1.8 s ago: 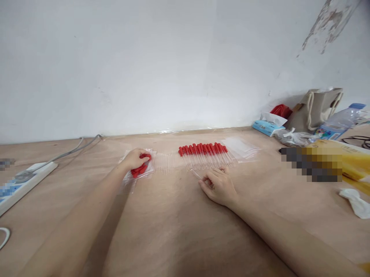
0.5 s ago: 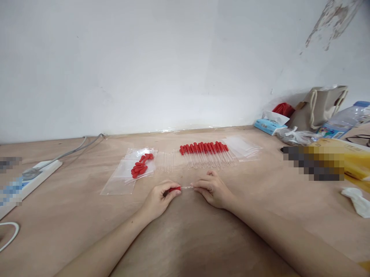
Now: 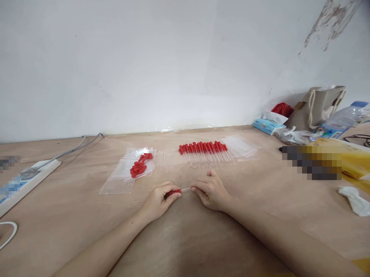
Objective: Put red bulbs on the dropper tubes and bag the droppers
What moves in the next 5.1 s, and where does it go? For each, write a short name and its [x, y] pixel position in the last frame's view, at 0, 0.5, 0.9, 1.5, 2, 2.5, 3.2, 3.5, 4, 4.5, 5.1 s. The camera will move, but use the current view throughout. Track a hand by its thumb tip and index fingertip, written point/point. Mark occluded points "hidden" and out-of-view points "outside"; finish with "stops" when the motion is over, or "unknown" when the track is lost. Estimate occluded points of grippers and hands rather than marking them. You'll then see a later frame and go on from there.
red rubber bulb: [175, 192] [177, 189] [186, 159] hidden hidden hidden hidden hidden hidden hidden hidden
clear dropper tube: [187, 189] [186, 189] [192, 169] hidden hidden hidden hidden hidden hidden hidden hidden
red rubber bulb: hidden hidden hidden hidden hidden hidden [139, 151] [166, 178] [170, 181] [171, 184] [173, 193]
clear dropper tube: hidden hidden hidden hidden hidden [187, 164] [194, 169] [191, 175] [183, 182] [183, 182] [185, 190]
left hand: [180, 193]/[182, 195] [179, 191]/[183, 190] [159, 172]/[158, 166] [148, 171]/[142, 163] [149, 172]/[145, 165] [145, 159]/[141, 156] [148, 151]/[143, 150] [169, 180]/[167, 180] [171, 181]/[173, 179] [174, 186]/[176, 185] [177, 194]/[181, 195]
right hand: [195, 188]/[193, 191] [191, 188]/[191, 193] [195, 171]/[196, 177] [185, 155]/[189, 160] [176, 157]/[178, 159] [193, 171]/[192, 174] [204, 175]/[197, 170] [198, 178]/[195, 178] [193, 185]/[188, 185] stops

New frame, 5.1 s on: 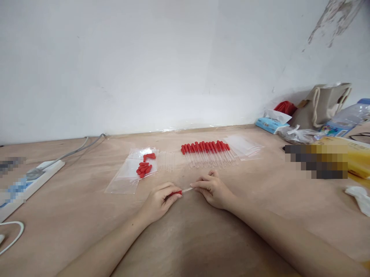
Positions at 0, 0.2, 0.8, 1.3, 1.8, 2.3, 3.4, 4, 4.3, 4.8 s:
red rubber bulb: [176, 193] [178, 194] [180, 193] [181, 156] [180, 151] stops
clear dropper tube: [188, 190] [188, 191] [187, 193] [186, 165] hidden hidden hidden hidden hidden hidden
red rubber bulb: hidden hidden hidden hidden hidden hidden [154, 154] [172, 172] [177, 175] [174, 179]
clear dropper tube: hidden hidden hidden hidden hidden hidden [198, 169] [193, 175] [188, 178] [188, 181]
stack of clear zip bags: [131, 172] [131, 172] [131, 172] [131, 172] [132, 169] [137, 168] [140, 172] stops
left hand: [180, 194]/[184, 194] [181, 196]/[184, 196] [180, 195]/[184, 194] [148, 167]/[144, 164] [150, 169]/[145, 166] [157, 172]/[153, 168] [153, 155]/[154, 156] [171, 172]/[175, 172] [178, 177]/[180, 172] [177, 181]/[172, 180]
right hand: [198, 187]/[190, 187] [199, 188]/[192, 190] [194, 192]/[194, 197] [189, 170]/[191, 175] [182, 158]/[185, 162] [175, 160]/[179, 163] [204, 177]/[202, 175] [202, 180]/[198, 179] [196, 183]/[192, 182] [199, 185]/[195, 185]

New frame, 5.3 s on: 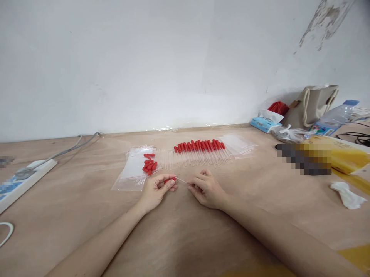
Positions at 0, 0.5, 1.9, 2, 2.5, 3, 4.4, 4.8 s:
red rubber bulb: hidden hidden hidden hidden [145, 174] [145, 175] [178, 190] [180, 194]
clear dropper tube: hidden hidden hidden hidden hidden [176, 158] [189, 189] [190, 193]
left hand: [175, 181]/[175, 178] [177, 188]/[178, 184] [156, 170]/[152, 165] [156, 171]/[151, 164] [153, 171]/[152, 171] [151, 172]/[152, 169] [180, 192]/[184, 192] [183, 196]/[186, 197]
right hand: [191, 187]/[188, 186] [194, 185]/[188, 186] [179, 154]/[181, 159] [179, 154]/[181, 158] [172, 159]/[174, 161] [177, 161]/[180, 164] [199, 190]/[193, 190] [198, 191]/[196, 194]

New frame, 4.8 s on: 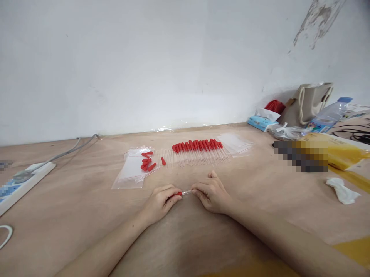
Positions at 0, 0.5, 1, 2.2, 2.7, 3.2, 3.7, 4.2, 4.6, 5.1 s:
red rubber bulb: [177, 194] [177, 193] [188, 161] hidden hidden hidden hidden hidden hidden hidden
clear dropper tube: [188, 192] [187, 192] [195, 169] hidden hidden hidden hidden hidden hidden hidden
red rubber bulb: hidden hidden hidden [149, 165] [168, 181] [174, 184] [179, 193] [179, 193] [179, 192] [188, 154]
clear dropper tube: hidden hidden hidden hidden [195, 168] [187, 181] [189, 192] [191, 192] [187, 192] [192, 163]
left hand: [180, 195]/[183, 197] [181, 194]/[184, 196] [156, 170]/[157, 164] [149, 169]/[149, 164] [171, 183]/[169, 183] [177, 187]/[179, 184] [179, 195]/[186, 191] [182, 196]/[185, 194] [181, 194]/[185, 191] [174, 184]/[175, 183]
right hand: [196, 190]/[193, 193] [192, 189]/[194, 196] [197, 170]/[198, 176] [173, 160]/[172, 163] [200, 172]/[197, 171] [200, 186]/[190, 182] [197, 190]/[193, 191] [198, 190]/[199, 195] [193, 192]/[196, 200] [192, 166]/[194, 172]

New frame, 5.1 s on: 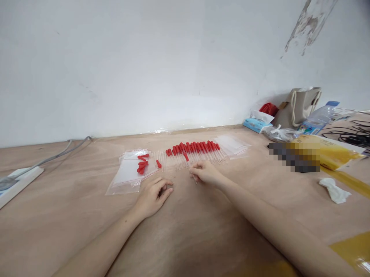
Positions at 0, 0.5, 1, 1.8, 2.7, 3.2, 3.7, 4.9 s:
red rubber bulb: [159, 164] [159, 164] [159, 164] [161, 167] [170, 188] [173, 194] [172, 197] [190, 147]
clear dropper tube: hidden hidden hidden [192, 167] [182, 188] [183, 192] [182, 196] [194, 155]
left hand: [172, 188]/[173, 186] [170, 190]/[173, 187] [161, 173]/[160, 176] [161, 170]/[158, 174] [173, 192]/[175, 188] [175, 196]/[179, 196] [176, 199]/[178, 200] [166, 187]/[170, 183]
right hand: [190, 169]/[192, 175] [172, 157]/[177, 156] [163, 162]/[168, 162] [198, 175]/[194, 172] [190, 192]/[187, 192] [191, 191]/[189, 194] [188, 194]/[191, 200] [193, 153]/[195, 156]

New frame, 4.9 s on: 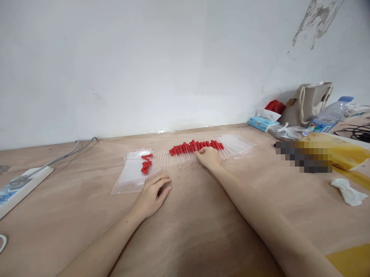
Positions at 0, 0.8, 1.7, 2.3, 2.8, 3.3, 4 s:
red rubber bulb: hidden hidden [154, 153] [149, 169] [162, 179] [173, 192] [173, 192]
clear dropper tube: hidden hidden hidden hidden [184, 165] [185, 187] [185, 192]
stack of clear zip bags: [133, 172] [137, 174] [139, 178] [136, 175] stops
left hand: [170, 187]/[173, 182] [145, 154]/[144, 154] [154, 157]/[151, 158] [152, 172]/[147, 168] [166, 182]/[163, 176] [177, 194]/[174, 189] [176, 194]/[179, 192]
right hand: [196, 152]/[199, 156] [203, 178]/[204, 181] [196, 175]/[195, 177] [167, 161]/[169, 161] [186, 171]/[185, 173] [197, 192]/[188, 187] [195, 194]/[188, 193]

